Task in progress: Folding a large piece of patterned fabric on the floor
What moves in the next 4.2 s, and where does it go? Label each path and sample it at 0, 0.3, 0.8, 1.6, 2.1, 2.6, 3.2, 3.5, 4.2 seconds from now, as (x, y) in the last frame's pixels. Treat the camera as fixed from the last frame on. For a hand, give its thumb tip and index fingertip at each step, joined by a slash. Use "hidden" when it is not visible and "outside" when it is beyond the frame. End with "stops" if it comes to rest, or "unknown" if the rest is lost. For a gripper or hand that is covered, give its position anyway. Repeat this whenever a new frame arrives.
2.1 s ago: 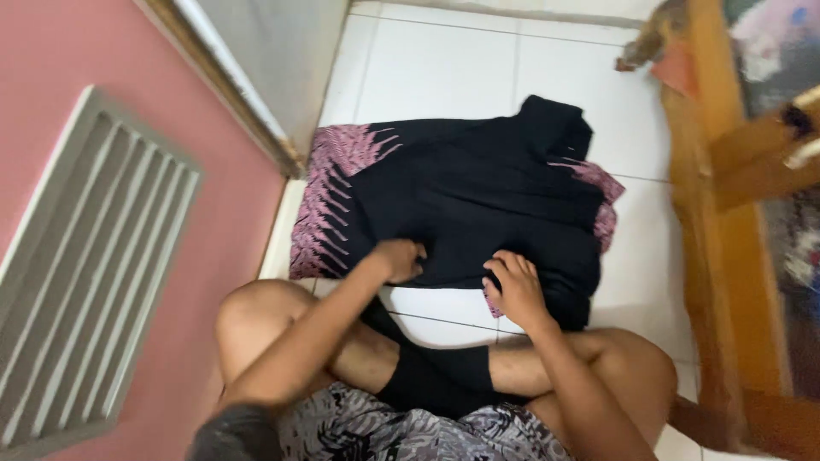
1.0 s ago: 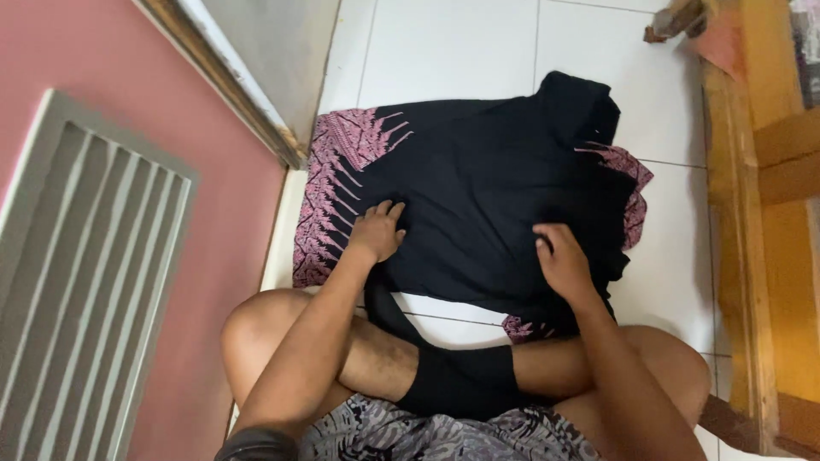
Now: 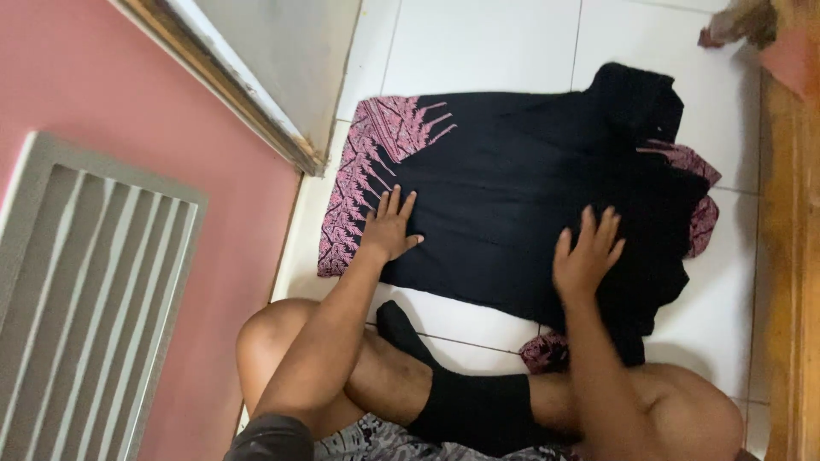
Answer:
left hand: (421, 239)/(412, 194) (409, 267)/(391, 214) (352, 250)/(318, 206) (313, 230)/(312, 227) (386, 259)/(359, 198) (407, 249)/(393, 189) (408, 268)/(393, 205) (422, 254)/(404, 197) (429, 279)/(421, 208)
right hand: (567, 234)/(590, 208) (507, 263)/(522, 234) (508, 261)/(523, 234) (509, 261)/(525, 233) (510, 260)/(525, 234) (511, 262)/(524, 235) (535, 258)/(562, 237) (532, 264)/(555, 240) (519, 265)/(544, 239)

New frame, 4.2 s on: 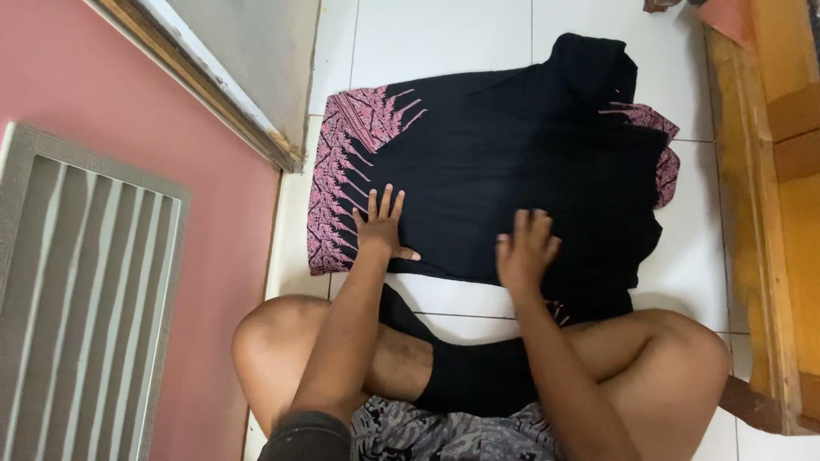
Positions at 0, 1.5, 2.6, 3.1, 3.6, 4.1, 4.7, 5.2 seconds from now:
left hand: (417, 262)/(400, 194) (380, 212)/(345, 192) (363, 209)/(328, 197) (398, 219)/(376, 192) (379, 215)/(387, 190) (394, 222)/(398, 194) (376, 216)/(375, 192) (386, 201)/(376, 194)
right hand: (502, 238)/(522, 210) (495, 239)/(515, 215) (495, 239)/(516, 216) (495, 239)/(515, 215) (495, 239)/(515, 215) (482, 234)/(495, 203) (439, 226)/(447, 196) (439, 227)/(447, 198)

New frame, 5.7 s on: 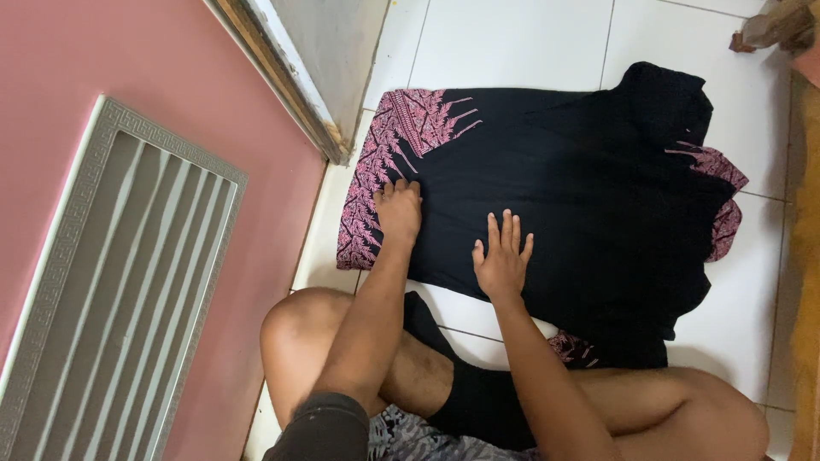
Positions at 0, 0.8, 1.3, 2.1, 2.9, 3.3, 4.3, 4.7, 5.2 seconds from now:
left hand: (419, 201)/(415, 193) (416, 204)/(420, 207) (417, 200)/(419, 201) (419, 199)/(411, 193) (416, 201)/(388, 187) (420, 199)/(388, 185) (410, 202)/(388, 183) (459, 244)/(461, 227) (475, 269)/(481, 252)
right hand: (478, 243)/(491, 216) (477, 243)/(490, 216) (477, 245)/(491, 217) (478, 244)/(490, 217) (478, 244)/(491, 216) (478, 244)/(491, 216) (480, 245)/(493, 216) (511, 267)/(519, 231) (603, 321)/(603, 301)

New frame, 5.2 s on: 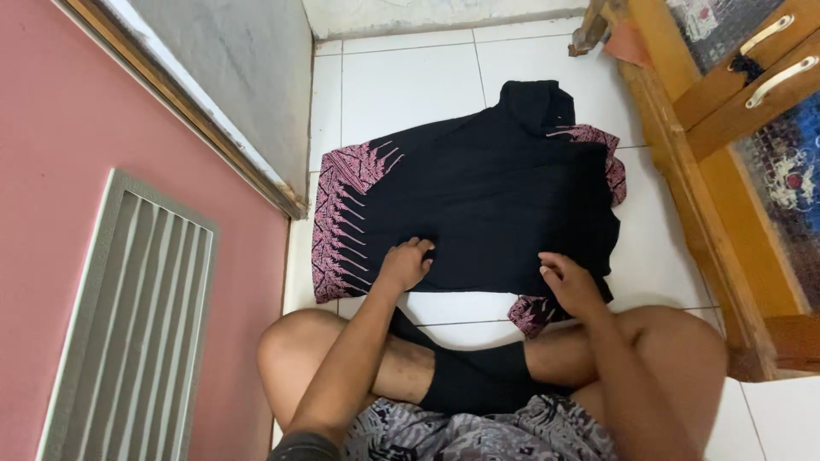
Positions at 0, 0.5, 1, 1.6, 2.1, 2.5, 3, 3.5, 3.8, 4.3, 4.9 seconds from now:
left hand: (430, 261)/(432, 248) (424, 268)/(424, 254) (427, 266)/(425, 253) (430, 252)/(419, 215) (414, 244)/(397, 212) (434, 286)/(429, 267) (424, 281)/(427, 259) (400, 261)/(408, 256) (398, 263)/(403, 263) (385, 265)/(392, 263) (381, 264)/(386, 265)
right hand: (543, 268)/(539, 254) (527, 270)/(521, 262) (528, 265)/(522, 250) (524, 266)/(524, 234) (526, 265)/(530, 227) (514, 284)/(509, 268) (513, 304)/(515, 283) (524, 290)/(533, 264) (538, 311)/(532, 260) (556, 308)/(547, 266) (547, 285)/(532, 271)

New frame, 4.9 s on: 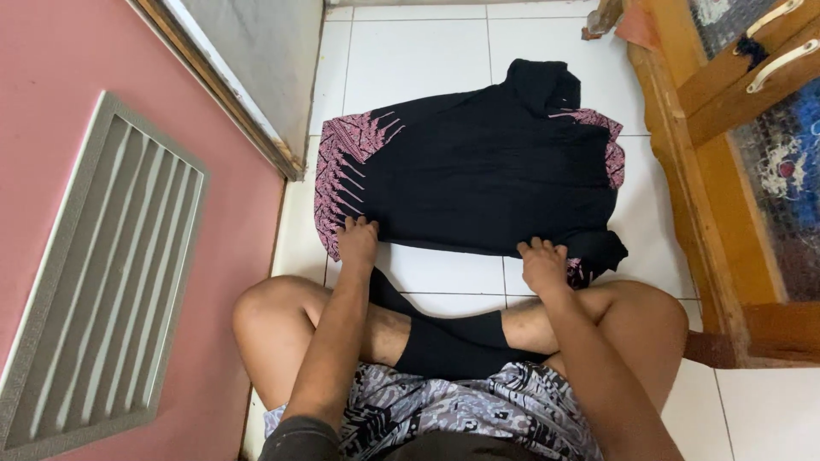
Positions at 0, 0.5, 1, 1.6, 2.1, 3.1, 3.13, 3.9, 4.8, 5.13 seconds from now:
left hand: (370, 229)/(376, 230) (354, 239)/(359, 244) (361, 250)/(370, 236) (388, 246)/(410, 227) (378, 230)/(386, 203) (397, 233)/(407, 215) (398, 233)/(407, 215) (397, 230)/(408, 215) (389, 229)/(397, 216) (400, 218)/(408, 203)
right hand: (533, 262)/(519, 248) (528, 275)/(522, 271) (514, 268)/(515, 255) (470, 244)/(467, 231) (433, 220)/(430, 209) (467, 204)/(465, 190) (467, 205)/(464, 191) (453, 217)/(447, 210) (458, 211)/(451, 204) (470, 204)/(467, 188)

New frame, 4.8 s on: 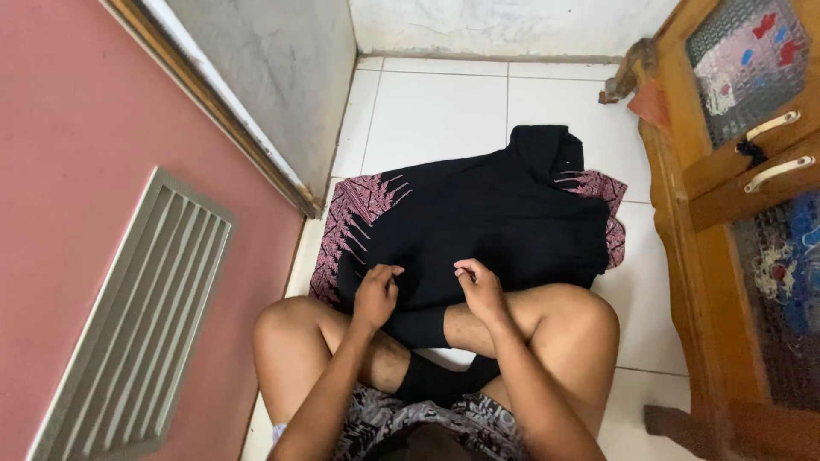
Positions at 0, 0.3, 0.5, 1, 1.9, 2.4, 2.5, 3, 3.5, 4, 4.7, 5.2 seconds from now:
black garment with pink patterned trim: (471, 238) (471, 238) (471, 238) (471, 238) (471, 238) (472, 247) (472, 250) (469, 251) (470, 250) (467, 257) (470, 266) (467, 278)
left hand: (394, 281)/(402, 270) (403, 277)/(411, 264) (430, 277)/(439, 263) (486, 254)/(495, 243) (452, 269)/(459, 258) (453, 302)/(449, 276) (452, 305)/(449, 280) (453, 307)/(449, 294) (428, 285)/(430, 257) (420, 283)/(415, 280) (427, 279)/(428, 253) (417, 289)/(412, 289)
right hand: (460, 270)/(454, 262) (471, 266)/(470, 252) (495, 265)/(498, 246) (533, 263)/(538, 251) (522, 264)/(520, 252) (504, 295)/(503, 279) (503, 297)/(504, 281) (503, 298)/(505, 286) (506, 291)/(508, 272) (504, 286)/(506, 274) (507, 280)/(508, 267) (513, 289)/(519, 280)

